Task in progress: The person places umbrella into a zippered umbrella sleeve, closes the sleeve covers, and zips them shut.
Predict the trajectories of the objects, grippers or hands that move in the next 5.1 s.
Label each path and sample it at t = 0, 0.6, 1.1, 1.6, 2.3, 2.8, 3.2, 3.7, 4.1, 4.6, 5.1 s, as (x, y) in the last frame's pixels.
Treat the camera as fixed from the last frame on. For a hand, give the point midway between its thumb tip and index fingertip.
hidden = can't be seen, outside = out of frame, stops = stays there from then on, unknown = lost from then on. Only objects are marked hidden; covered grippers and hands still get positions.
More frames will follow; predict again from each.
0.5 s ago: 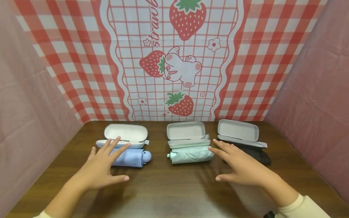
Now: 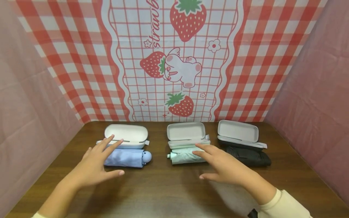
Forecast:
light blue folded umbrella: (127, 158) (127, 158) (127, 158) (127, 158) (127, 158) (126, 158) (128, 160) (131, 161) (131, 162) (134, 166) (134, 166)
left hand: (127, 155) (120, 151) (113, 147) (105, 142) (98, 139) (102, 140) (104, 142) (105, 145) (104, 145) (100, 135) (106, 134)
right hand: (199, 164) (181, 171) (170, 168) (157, 166) (149, 158) (148, 155) (151, 157) (147, 159) (145, 159) (149, 162) (141, 164)

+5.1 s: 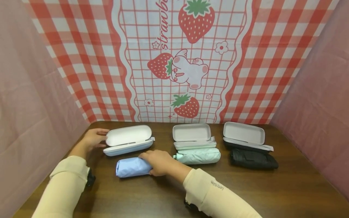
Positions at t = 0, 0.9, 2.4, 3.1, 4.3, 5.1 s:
light blue folded umbrella: (141, 166) (142, 167) (145, 147) (141, 148) (136, 151) (135, 150)
right hand: (148, 164) (145, 165) (148, 147) (143, 147) (140, 150) (158, 143)

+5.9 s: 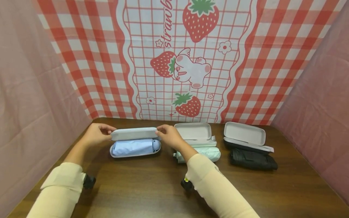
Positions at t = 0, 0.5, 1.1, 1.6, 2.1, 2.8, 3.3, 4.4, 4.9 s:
light blue zippered umbrella case: (136, 143) (135, 145) (135, 147) (135, 148) (135, 150) (135, 153) (134, 154) (139, 156) (142, 154)
left hand: (119, 134) (119, 137) (121, 142) (123, 143) (123, 147) (123, 151) (124, 146) (140, 146) (137, 141)
right hand: (160, 129) (159, 132) (158, 141) (156, 144) (153, 142) (149, 148) (150, 151) (155, 152) (157, 150)

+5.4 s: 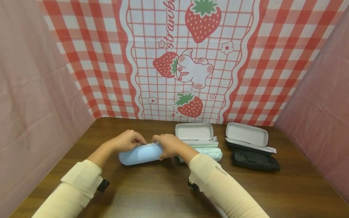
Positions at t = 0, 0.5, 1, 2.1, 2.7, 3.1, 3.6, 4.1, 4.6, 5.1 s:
left hand: (148, 144) (145, 143) (138, 143) (127, 144) (125, 143) (126, 143) (124, 149) (132, 149) (136, 147) (140, 154)

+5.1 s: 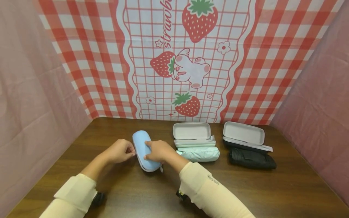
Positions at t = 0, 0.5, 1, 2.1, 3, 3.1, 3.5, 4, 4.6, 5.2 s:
left hand: (137, 154) (140, 163) (139, 161) (130, 150) (124, 149) (123, 149) (121, 151) (123, 154) (131, 157) (129, 158)

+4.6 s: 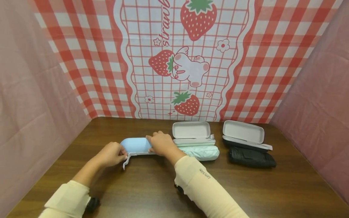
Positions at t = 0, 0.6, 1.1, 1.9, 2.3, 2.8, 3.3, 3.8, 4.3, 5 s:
light blue zippered umbrella case: (143, 147) (141, 147) (135, 147) stops
left hand: (130, 157) (128, 157) (119, 155) (137, 154) (148, 152) (163, 143) (173, 132) (176, 125) (178, 124) (179, 127)
right hand: (151, 143) (150, 145) (149, 146) (162, 158) (181, 162) (206, 155) (209, 154) (209, 153) (209, 154) (204, 156)

